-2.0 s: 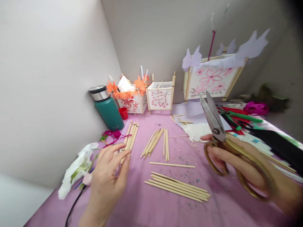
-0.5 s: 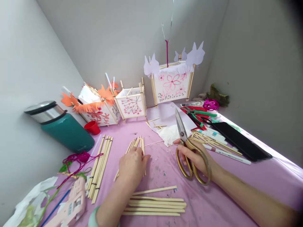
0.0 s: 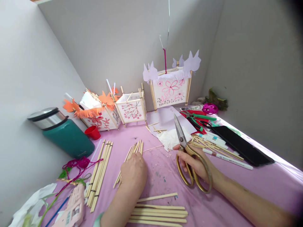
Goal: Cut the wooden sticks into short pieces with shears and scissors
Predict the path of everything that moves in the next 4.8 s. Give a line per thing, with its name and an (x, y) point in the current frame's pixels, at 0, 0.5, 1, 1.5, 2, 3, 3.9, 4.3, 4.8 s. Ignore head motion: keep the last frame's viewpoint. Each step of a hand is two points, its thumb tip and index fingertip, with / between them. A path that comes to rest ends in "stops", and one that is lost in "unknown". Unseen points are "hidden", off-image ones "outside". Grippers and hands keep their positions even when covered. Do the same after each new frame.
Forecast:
gold-handled scissors: (185, 146) (187, 146) (176, 157) (179, 152) (178, 154) (178, 154) (181, 152) (182, 150) (177, 160)
wooden stick: (142, 151) (151, 160) (152, 165) (151, 166) (148, 162) (151, 145) (155, 151) (161, 159) (151, 173)
left hand: (139, 160)/(139, 160) (152, 157)/(152, 156) (154, 163)/(158, 152) (153, 159)/(157, 149) (149, 155)/(153, 149) (153, 158)/(156, 155) (159, 163)/(158, 166) (166, 173)/(163, 177) (155, 157)/(155, 156)
right hand: (177, 150)/(175, 149) (179, 152)/(177, 143) (179, 159)/(172, 148) (181, 154)/(176, 144) (185, 159)/(175, 145) (182, 158)/(174, 149) (188, 160)/(179, 143) (186, 154)/(179, 143) (183, 162)/(172, 152)

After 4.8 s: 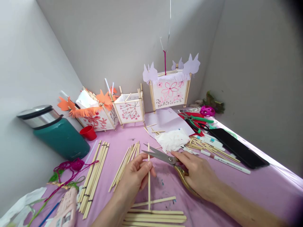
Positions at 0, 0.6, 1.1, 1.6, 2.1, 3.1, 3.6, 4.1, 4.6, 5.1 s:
wooden stick: (149, 176) (149, 185) (147, 187) (146, 187) (150, 187) (149, 188) (150, 187) (150, 188) (148, 187) (146, 191)
left hand: (154, 159)/(154, 159) (155, 161)/(154, 154) (156, 162)/(159, 158) (156, 162)/(155, 163) (158, 162)/(159, 165) (159, 162)/(158, 166) (157, 162)/(157, 162) (158, 163)/(155, 170) (157, 163)/(155, 160) (155, 161)/(154, 170)

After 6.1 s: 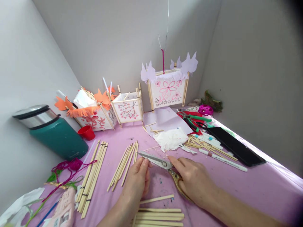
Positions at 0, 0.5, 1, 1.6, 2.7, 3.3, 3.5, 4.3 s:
left hand: (151, 155)/(150, 166) (151, 157)/(149, 172) (152, 157)/(147, 175) (152, 157)/(146, 171) (151, 157)/(147, 175) (152, 159)/(144, 172) (152, 159)/(146, 172) (151, 158)/(145, 175)
right hand: (182, 173)/(168, 159) (183, 173)/(167, 156) (183, 172)/(168, 156) (184, 173)/(168, 155) (179, 173)/(167, 154) (174, 171)/(166, 154) (175, 172)/(167, 154) (179, 173)/(167, 154)

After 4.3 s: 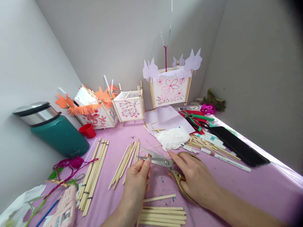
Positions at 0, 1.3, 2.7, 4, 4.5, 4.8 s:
left hand: (153, 157)/(147, 173) (152, 156)/(147, 174) (152, 156)/(148, 172) (151, 158)/(151, 168) (152, 157)/(150, 172) (151, 157)/(149, 174)

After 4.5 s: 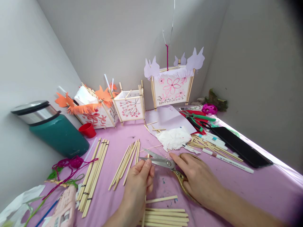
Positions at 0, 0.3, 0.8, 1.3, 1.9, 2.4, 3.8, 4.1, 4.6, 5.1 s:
gold-handled scissors: (173, 166) (173, 167) (172, 167) (173, 164) (173, 165) (174, 166) (173, 165) (173, 165) (174, 162) (181, 154)
left hand: (153, 158)/(151, 173) (152, 157)/(150, 174) (152, 157)/(150, 175) (153, 160)/(152, 167) (153, 160)/(151, 169) (153, 161)/(151, 165) (153, 160)/(149, 167) (153, 161)/(148, 167) (152, 159)/(150, 163) (152, 159)/(150, 161)
right hand: (188, 175)/(170, 156) (188, 175)/(171, 156) (188, 175)/(172, 157) (182, 170)/(172, 156) (175, 169)/(170, 153) (183, 171)/(172, 160) (174, 172)/(169, 156) (175, 170)/(170, 158) (173, 168)/(171, 153) (191, 160)/(179, 142)

